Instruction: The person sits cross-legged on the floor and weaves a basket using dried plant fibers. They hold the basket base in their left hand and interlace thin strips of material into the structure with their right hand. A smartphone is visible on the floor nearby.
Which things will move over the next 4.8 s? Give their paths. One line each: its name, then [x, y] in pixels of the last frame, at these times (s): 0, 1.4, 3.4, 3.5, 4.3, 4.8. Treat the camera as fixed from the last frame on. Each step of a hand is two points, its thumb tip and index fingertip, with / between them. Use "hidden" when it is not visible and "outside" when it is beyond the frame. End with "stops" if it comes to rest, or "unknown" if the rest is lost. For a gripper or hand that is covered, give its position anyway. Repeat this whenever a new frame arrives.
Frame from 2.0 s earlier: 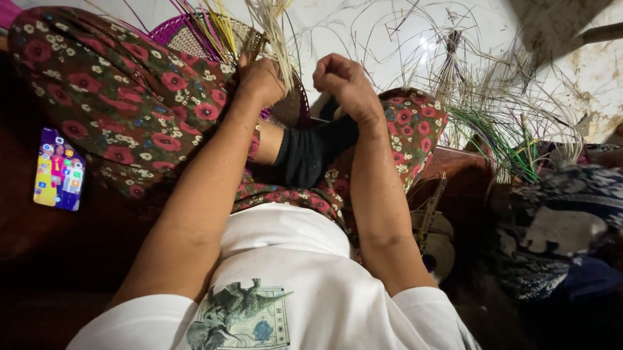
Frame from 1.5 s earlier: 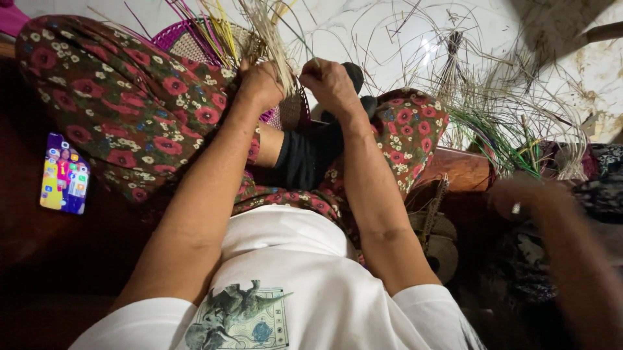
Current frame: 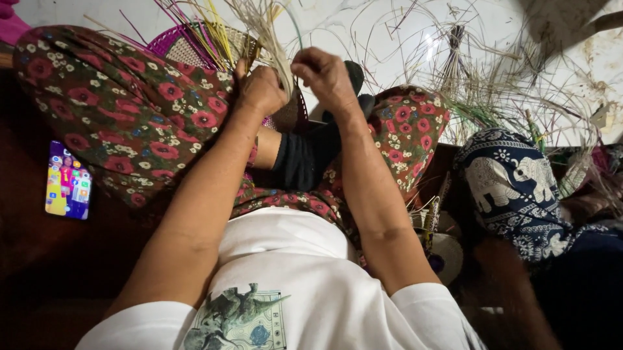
partly woven straw basket with magenta trim and loose fibers: [232, 61] [236, 73] [250, 74] [250, 74] [263, 62] [256, 63]
left hand: [283, 89]/[277, 92] [251, 49]/[257, 61] [338, 117]/[341, 90] [344, 156]/[348, 132] [336, 202]/[337, 178] [336, 200]/[344, 170]
right hand: [295, 66]/[294, 65] [294, 53]/[287, 54] [437, 223]/[404, 209] [429, 187]/[403, 178] [323, 82]/[322, 81] [317, 81]/[312, 83]

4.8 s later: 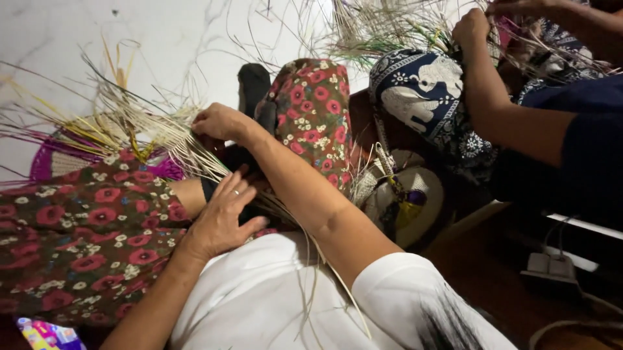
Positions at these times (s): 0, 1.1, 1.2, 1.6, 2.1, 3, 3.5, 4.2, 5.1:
left hand: [266, 223]/[258, 193] [156, 114]/[146, 130] [160, 118]/[160, 131] [174, 120]/[171, 111] [194, 131]/[189, 128] [186, 133]/[188, 128] [178, 125]/[183, 127] [196, 134]/[184, 129] [195, 133]/[187, 129]
right hand: [193, 127]/[193, 130] [189, 125]/[184, 125] [183, 124]/[174, 127] [182, 114]/[180, 107] [256, 35]/[271, 28] [190, 120]/[191, 120] [185, 118]/[193, 124] [214, 65]/[208, 70] [231, 43]/[237, 31]

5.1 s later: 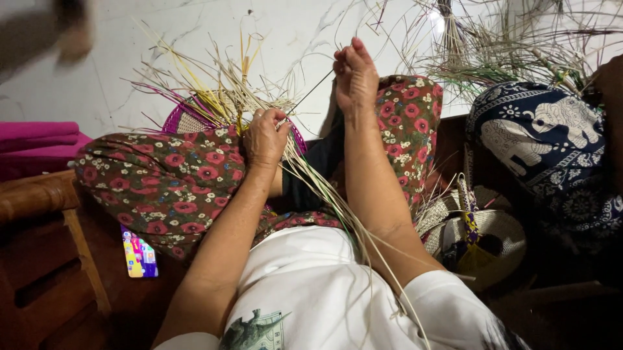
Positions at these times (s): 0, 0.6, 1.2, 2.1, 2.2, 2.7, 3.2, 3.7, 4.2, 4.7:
partly woven straw basket with magenta trim and loose fibers: [232, 121] [232, 120] [229, 122] [222, 128] [222, 129] [222, 125] [227, 124] [229, 123] stops
left hand: [290, 124]/[284, 120] [278, 116]/[280, 110] [268, 114]/[261, 110] [254, 144]/[248, 147] [255, 147]/[244, 150] [253, 141]/[260, 139] [205, 141]/[204, 142] [73, 144]/[82, 142] [179, 151]/[186, 122] [204, 157]/[225, 140]
right hand: [345, 50]/[353, 41] [272, 85]/[268, 89] [272, 119]/[279, 119] [273, 112]/[276, 118] [273, 118]/[278, 124] [279, 122]/[280, 123] [274, 120]/[279, 124] [279, 117]/[283, 124] [285, 121]/[287, 126] [289, 121]/[290, 125]

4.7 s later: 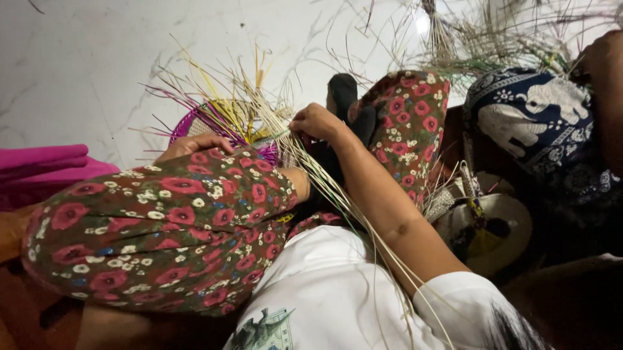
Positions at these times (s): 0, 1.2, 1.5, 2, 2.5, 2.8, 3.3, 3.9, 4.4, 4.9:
partly woven straw basket with magenta trim and loose fibers: [237, 129] [233, 132] [234, 134] [223, 125] [221, 118] [221, 112] stops
left hand: [213, 167]/[231, 149] [172, 212]/[167, 207] [164, 228]/[158, 225] [105, 206]/[99, 192] [239, 127]/[243, 121] [248, 123]/[253, 122] [251, 111]/[251, 107] [250, 114]/[253, 111] stops
right hand: [291, 127]/[292, 131] [285, 127]/[287, 132] [288, 128]/[288, 131] [277, 144]/[262, 141] unknown

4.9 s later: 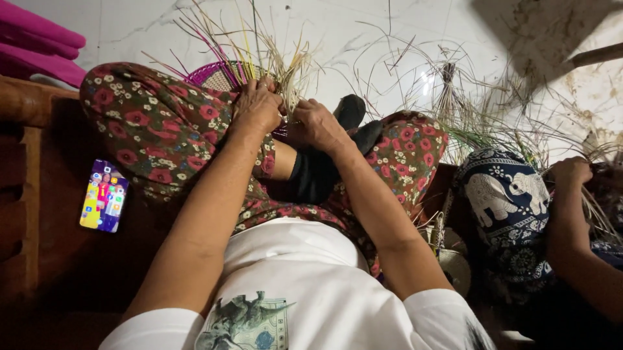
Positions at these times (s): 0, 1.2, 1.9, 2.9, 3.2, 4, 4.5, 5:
right hand: [288, 127]/[294, 123] [292, 122]/[294, 118] [292, 124]/[297, 121] [288, 119]/[289, 116] [291, 120]/[295, 119] [296, 118]/[296, 116] [293, 117]/[297, 116] [298, 112]/[297, 109]

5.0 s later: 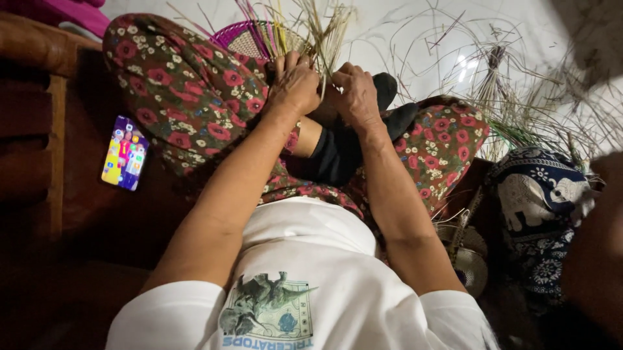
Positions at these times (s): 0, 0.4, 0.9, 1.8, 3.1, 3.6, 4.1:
right hand: [330, 91]/[329, 87] [331, 92]/[340, 97] [331, 100]/[332, 95] [335, 95]/[337, 91] [331, 94]/[334, 94] [334, 86]/[338, 88] [329, 103]/[336, 99]

